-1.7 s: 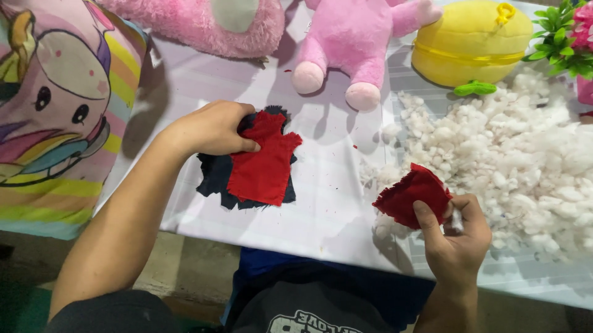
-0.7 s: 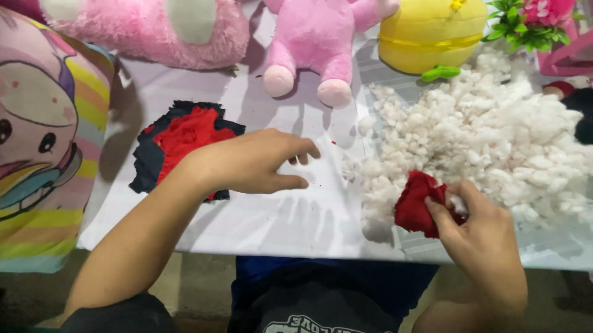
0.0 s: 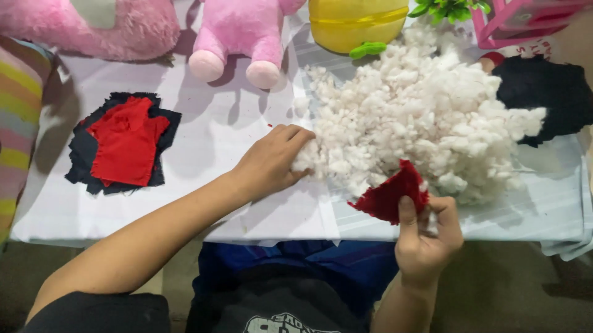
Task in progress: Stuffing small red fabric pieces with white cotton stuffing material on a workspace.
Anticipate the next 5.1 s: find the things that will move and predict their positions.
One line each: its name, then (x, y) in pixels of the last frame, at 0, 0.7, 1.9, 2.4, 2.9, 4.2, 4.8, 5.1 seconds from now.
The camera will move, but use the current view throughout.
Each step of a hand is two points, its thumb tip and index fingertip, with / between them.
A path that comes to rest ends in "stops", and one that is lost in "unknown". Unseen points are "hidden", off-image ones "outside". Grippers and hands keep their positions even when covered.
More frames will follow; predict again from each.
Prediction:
small red fabric pouch: (391, 196) (368, 190) (286, 122) (273, 113) (284, 116) (283, 118) (285, 117) (270, 99)
small white cotton tuft: (431, 222) (405, 207) (385, 97) hidden hidden hidden hidden hidden
left hand: (309, 173)/(311, 141) (295, 139)/(292, 96) (275, 114)/(281, 122) (289, 108)/(290, 121) (296, 106)/(295, 120) (297, 114)/(298, 116) (301, 124)/(299, 109) (277, 88)/(279, 95)
right hand: (406, 199)/(415, 216) (377, 193)/(392, 210) (352, 86)/(371, 98) (330, 91)/(327, 104) (315, 100)/(305, 96) (305, 101)/(308, 88) (299, 102)/(295, 109) (322, 82)/(321, 84)

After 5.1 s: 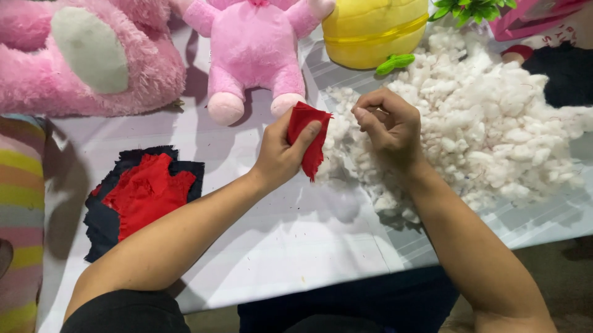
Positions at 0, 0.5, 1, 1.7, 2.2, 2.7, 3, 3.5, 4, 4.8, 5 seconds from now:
small red fabric pouch: (309, 137) (292, 132) (303, 138) (303, 138) (300, 136) (323, 150) (324, 154) stops
left hand: (317, 124)/(317, 131) (279, 118)/(297, 126) (297, 124)/(305, 134) (298, 123)/(306, 133) (295, 121)/(304, 131) (330, 142)/(326, 140) (336, 148)/(330, 142) (336, 148)/(329, 142) (335, 159)/(323, 141) (332, 149)/(322, 122) (331, 144)/(332, 123)
right hand: (359, 108)/(356, 109) (321, 167)/(328, 162) (316, 175)/(320, 161) (322, 167)/(312, 153) (321, 163)/(320, 166) (351, 116)/(357, 108) (336, 132)/(340, 127) (336, 137)/(332, 138) (337, 153)/(327, 147) (332, 157)/(327, 155) (344, 146)/(336, 141)

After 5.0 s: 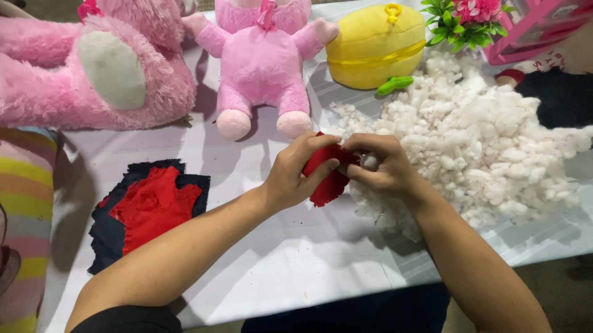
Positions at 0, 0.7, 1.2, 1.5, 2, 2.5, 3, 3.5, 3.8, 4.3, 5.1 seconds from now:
small red fabric pouch: (328, 171) (326, 176) (326, 177) (326, 178) (327, 180) (317, 171) (318, 174) (318, 172) (315, 169) (332, 187) (330, 184)
left hand: (334, 160)/(335, 140) (332, 155)/(329, 153) (332, 154)/(330, 154) (333, 156)/(331, 155) (333, 156)/(333, 155) (303, 139)/(312, 145) (308, 143)/(314, 148) (309, 142)/(315, 147) (306, 140)/(312, 146) (340, 162)/(339, 163) (341, 161)/(339, 156)
right hand: (346, 162)/(339, 157) (336, 157)/(339, 163) (336, 160)/(333, 160) (337, 161)/(333, 161) (342, 151)/(344, 153) (343, 143)/(345, 124) (332, 167)/(322, 146) (348, 141)/(338, 125) (395, 122)/(379, 120) (383, 133)/(373, 138) (354, 158)/(343, 155)

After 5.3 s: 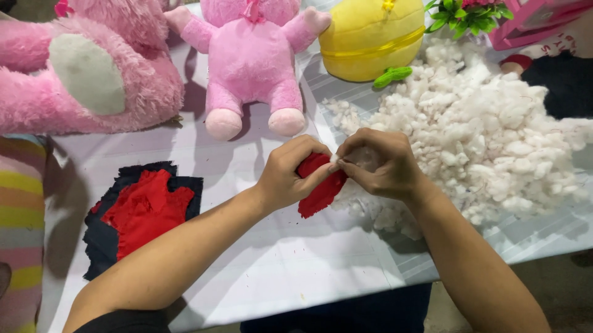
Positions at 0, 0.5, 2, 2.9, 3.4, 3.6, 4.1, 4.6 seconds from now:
small red fabric pouch: (320, 184) (320, 180) (317, 180) (315, 184) (322, 178) (322, 169) stops
left hand: (335, 162)/(330, 156) (327, 152)/(325, 155) (331, 157)/(318, 158) (329, 163)/(315, 164) (339, 169)/(332, 158) (335, 161)/(331, 151) (333, 159)/(326, 155) (335, 163)/(319, 163)
right hand: (342, 159)/(338, 154) (341, 156)/(335, 153) (340, 152)/(335, 153) (326, 173)/(324, 167) (338, 160)/(330, 155) (335, 153)/(331, 149) (342, 153)/(336, 149) (338, 156)/(334, 156)

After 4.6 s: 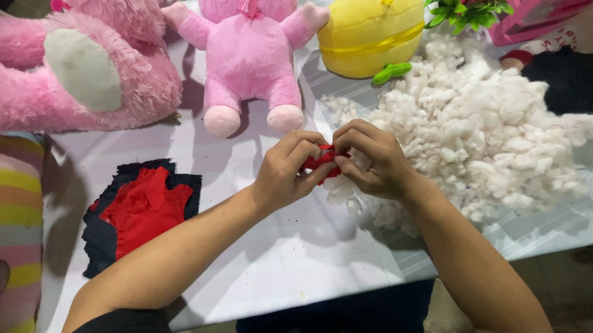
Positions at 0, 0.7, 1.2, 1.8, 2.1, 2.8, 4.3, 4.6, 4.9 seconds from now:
right hand: (338, 154)/(333, 154) (336, 145)/(335, 146) (352, 137)/(352, 114) (419, 140)/(422, 137) (394, 132)/(399, 111) (399, 82)/(391, 75) (325, 145)/(325, 143) (330, 148)/(325, 148) (325, 152)/(324, 157)

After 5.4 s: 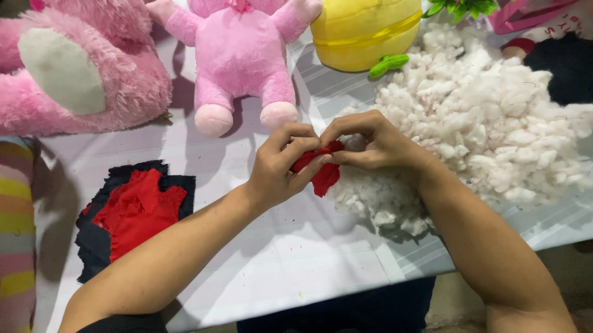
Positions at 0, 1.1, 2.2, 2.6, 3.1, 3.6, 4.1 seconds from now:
small red fabric pouch: (320, 167) (319, 170) (324, 169) (326, 172) (321, 153) (315, 158) (315, 160)
left hand: (326, 152)/(320, 148) (329, 158)/(313, 158) (329, 153)/(323, 142) (332, 161)/(325, 152) (325, 157)/(313, 125) (322, 152)/(309, 130) (323, 149)/(312, 131)
right hand: (325, 156)/(318, 152) (329, 146)/(326, 146) (338, 145)/(328, 149) (340, 149)/(333, 153) (346, 129)/(334, 128) (329, 135)/(324, 136) (331, 137)/(324, 142)

